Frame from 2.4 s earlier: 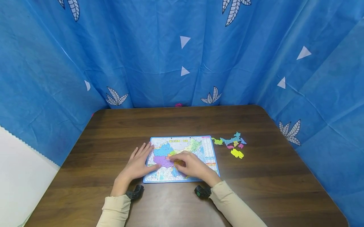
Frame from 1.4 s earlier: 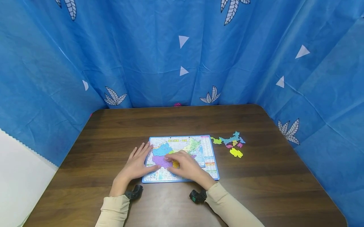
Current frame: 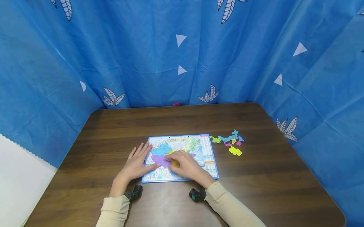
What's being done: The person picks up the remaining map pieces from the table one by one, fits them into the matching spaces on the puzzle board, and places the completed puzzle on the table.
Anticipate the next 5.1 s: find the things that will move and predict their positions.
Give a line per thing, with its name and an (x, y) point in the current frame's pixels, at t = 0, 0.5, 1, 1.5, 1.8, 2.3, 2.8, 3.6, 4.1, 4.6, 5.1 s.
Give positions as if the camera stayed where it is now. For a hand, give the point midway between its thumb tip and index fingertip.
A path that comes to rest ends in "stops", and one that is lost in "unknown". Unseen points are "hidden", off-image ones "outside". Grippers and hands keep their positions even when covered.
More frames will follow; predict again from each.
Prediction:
right hand: (165, 164) (173, 158) (185, 152) (194, 148) (195, 149) (200, 145) (207, 142) (220, 140) (227, 143) (231, 146) (232, 148)

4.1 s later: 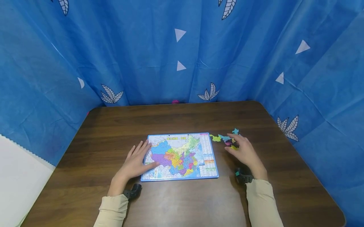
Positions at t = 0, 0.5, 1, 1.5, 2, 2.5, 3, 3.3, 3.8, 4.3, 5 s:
large yellow map piece: (234, 148) (235, 149) (234, 149) (233, 149) (232, 148) (232, 148) (231, 148) (230, 148) (228, 146) (226, 146) (223, 144)

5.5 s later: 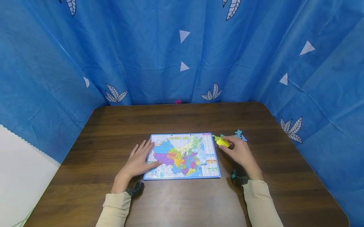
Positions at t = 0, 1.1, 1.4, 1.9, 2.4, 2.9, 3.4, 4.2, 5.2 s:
large yellow map piece: (223, 143) (216, 142) (214, 142) (211, 142) (208, 141) (204, 141) (199, 141) (189, 145) (180, 150)
right hand: (222, 144) (214, 144) (212, 143) (209, 144) (206, 143) (201, 143) (197, 144) (185, 147) (176, 152)

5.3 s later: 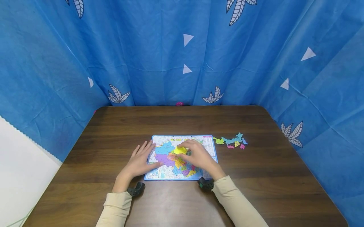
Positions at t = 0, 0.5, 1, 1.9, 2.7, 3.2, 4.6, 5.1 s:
large yellow map piece: (180, 151) (177, 153) (174, 155) stops
right hand: (176, 154) (173, 156) (170, 159) (169, 161) (169, 162) (170, 161) (172, 161) (173, 161)

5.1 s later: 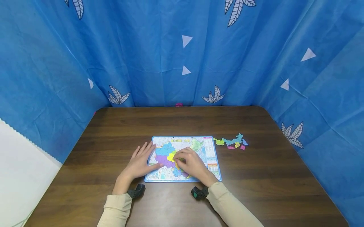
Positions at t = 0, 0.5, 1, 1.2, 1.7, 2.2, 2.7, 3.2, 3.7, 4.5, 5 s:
right hand: (173, 162) (173, 161) (173, 162) (173, 162) (177, 158) (187, 151) (189, 150) (194, 147) (198, 145) (209, 143) (215, 141)

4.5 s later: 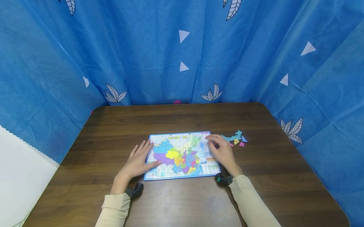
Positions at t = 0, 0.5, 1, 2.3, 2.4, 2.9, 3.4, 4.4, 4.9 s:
right hand: (207, 141) (214, 139) (219, 138) (228, 137) (227, 138) (228, 138) stops

